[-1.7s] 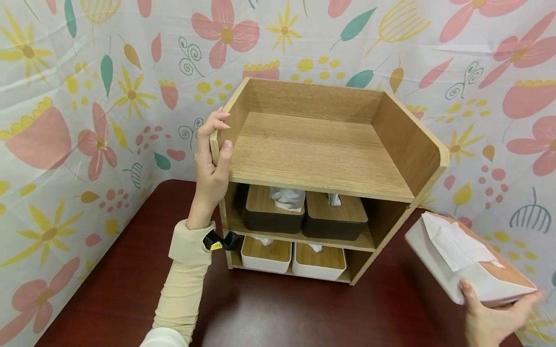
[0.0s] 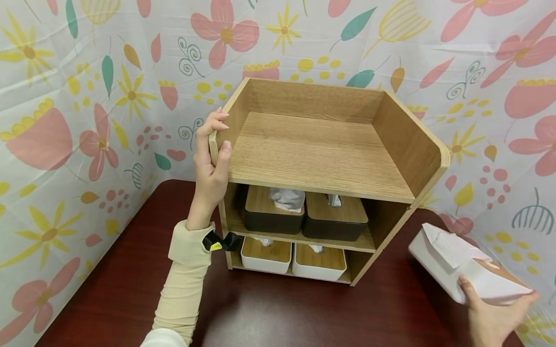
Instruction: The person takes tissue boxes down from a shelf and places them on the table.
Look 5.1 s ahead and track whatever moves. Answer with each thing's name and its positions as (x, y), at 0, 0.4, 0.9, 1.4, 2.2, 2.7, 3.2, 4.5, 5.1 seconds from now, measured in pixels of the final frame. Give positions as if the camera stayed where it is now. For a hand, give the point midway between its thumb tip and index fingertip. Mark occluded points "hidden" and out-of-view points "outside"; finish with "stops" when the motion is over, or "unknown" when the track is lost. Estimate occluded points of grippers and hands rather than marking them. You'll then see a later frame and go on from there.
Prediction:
white tissue box with orange wooden lid: (467, 263) (464, 263) (462, 264) (461, 263) (464, 263) (461, 259) (456, 255) stops
right hand: (508, 284) (500, 277) (496, 276) (492, 274) (493, 277) (493, 278) (488, 275) (484, 276) (490, 277)

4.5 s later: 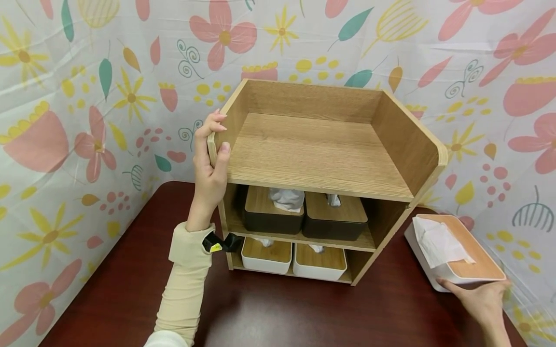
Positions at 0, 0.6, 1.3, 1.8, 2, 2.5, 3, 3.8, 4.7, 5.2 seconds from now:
right hand: (484, 274) (490, 274) (490, 266) (465, 263) (459, 265) (415, 265) (382, 253) (349, 228) (338, 222) (337, 222)

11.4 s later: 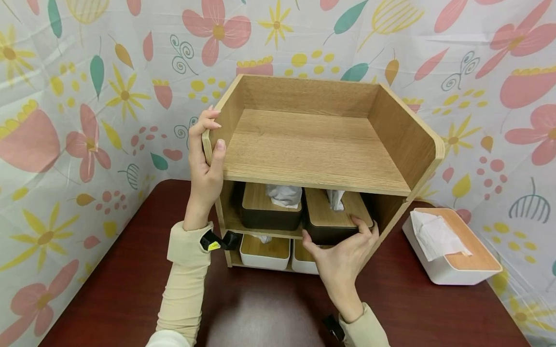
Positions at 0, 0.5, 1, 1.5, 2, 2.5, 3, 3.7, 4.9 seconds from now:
right hand: (339, 226) (337, 227) (337, 226) (338, 226) (338, 226) (338, 227) (339, 229) (340, 232) (342, 237)

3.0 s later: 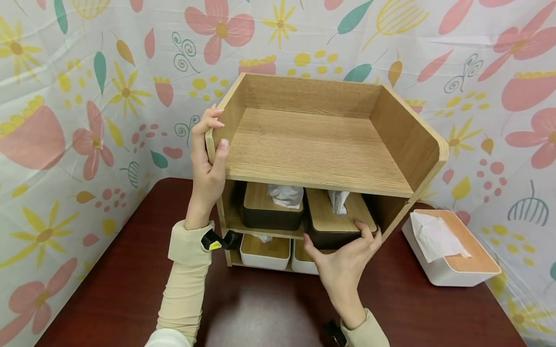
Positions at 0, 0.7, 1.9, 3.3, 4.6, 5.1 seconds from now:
black tissue box with wooden lid: (340, 216) (340, 217) (341, 220) (342, 224) (345, 227) (346, 229)
right hand: (340, 230) (342, 233) (344, 238) (348, 242) (353, 247) (354, 250)

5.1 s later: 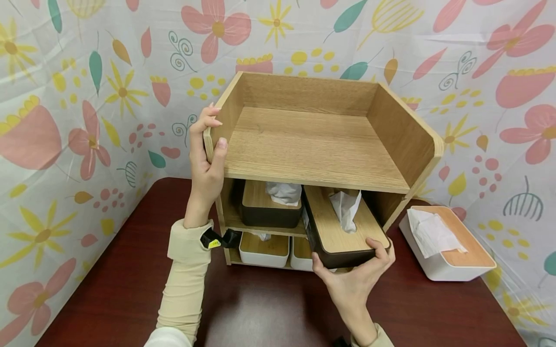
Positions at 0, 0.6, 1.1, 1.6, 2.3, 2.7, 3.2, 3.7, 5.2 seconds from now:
black tissue box with wooden lid: (344, 226) (346, 228) (346, 228) (347, 230) (347, 232) (349, 235) (350, 236) (351, 239) (358, 250)
right hand: (352, 246) (354, 250) (354, 251) (355, 253) (356, 257) (357, 260) (359, 264) (360, 267) (369, 281)

